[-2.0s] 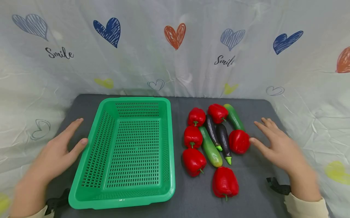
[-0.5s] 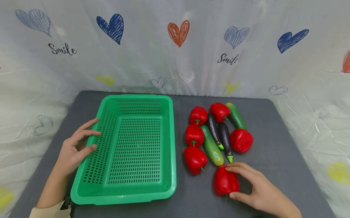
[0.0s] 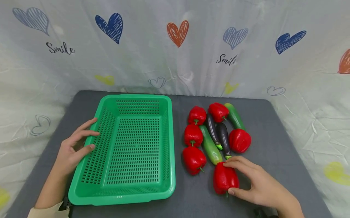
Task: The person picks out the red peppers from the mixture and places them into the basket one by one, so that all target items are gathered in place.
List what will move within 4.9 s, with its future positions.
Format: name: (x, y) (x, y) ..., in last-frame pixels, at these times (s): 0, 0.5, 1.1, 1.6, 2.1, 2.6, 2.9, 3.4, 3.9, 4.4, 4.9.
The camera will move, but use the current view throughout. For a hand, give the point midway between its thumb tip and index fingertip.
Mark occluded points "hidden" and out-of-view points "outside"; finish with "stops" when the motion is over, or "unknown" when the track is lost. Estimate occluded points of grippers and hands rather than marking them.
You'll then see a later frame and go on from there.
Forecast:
red bell pepper: (226, 178) (223, 165) (211, 153) (193, 141) (175, 136) (157, 129) (146, 127) (133, 128) (128, 129) (118, 132) (108, 141)
right hand: (224, 179) (222, 167) (211, 156) (193, 143) (175, 136) (156, 129) (144, 126) (130, 128) (124, 129) (114, 133) (104, 142)

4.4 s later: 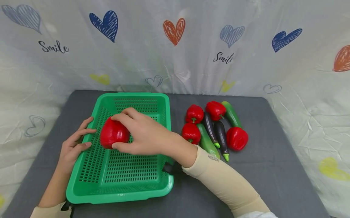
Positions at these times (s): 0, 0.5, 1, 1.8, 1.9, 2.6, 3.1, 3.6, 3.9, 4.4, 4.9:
red bell pepper: (115, 133) (105, 142) (104, 153) (107, 166) (107, 168) (106, 171) stops
right hand: (111, 133) (102, 143) (100, 152) (101, 168) (102, 169) (101, 172) (102, 171) (102, 170) (100, 166) (96, 160) (97, 158)

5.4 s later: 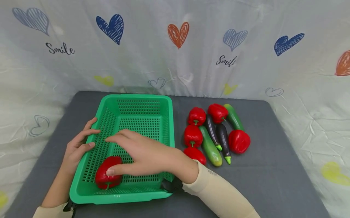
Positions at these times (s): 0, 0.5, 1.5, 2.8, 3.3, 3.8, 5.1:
right hand: (105, 156) (123, 154) (156, 157) (182, 157) (187, 164) (187, 166) (184, 166)

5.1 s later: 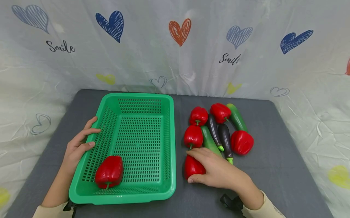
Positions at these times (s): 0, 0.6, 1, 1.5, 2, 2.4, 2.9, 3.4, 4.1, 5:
red bell pepper: (195, 167) (194, 168) (194, 168) (194, 168) (195, 166) (197, 162) (197, 156) (186, 147) (174, 141) (151, 141)
right hand: (185, 167) (184, 168) (184, 167) (183, 169) (184, 168) (186, 166) (189, 159) (178, 151) (162, 145) (143, 151)

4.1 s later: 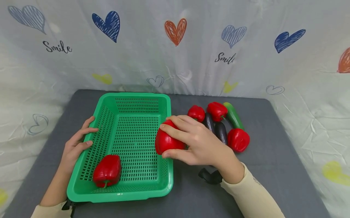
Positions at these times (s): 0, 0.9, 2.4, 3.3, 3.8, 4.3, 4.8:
red bell pepper: (170, 139) (147, 139) (128, 143) (130, 155) (131, 162) (130, 167) (130, 169)
right hand: (158, 143) (140, 149) (115, 144) (121, 155) (121, 164) (120, 169) (119, 169)

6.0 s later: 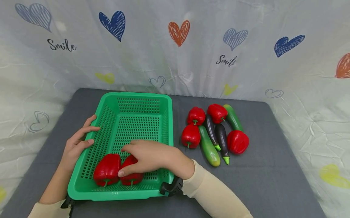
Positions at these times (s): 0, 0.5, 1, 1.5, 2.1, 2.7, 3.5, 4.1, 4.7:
right hand: (118, 164) (122, 160) (136, 148) (151, 140) (166, 140) (185, 137) (190, 138) stops

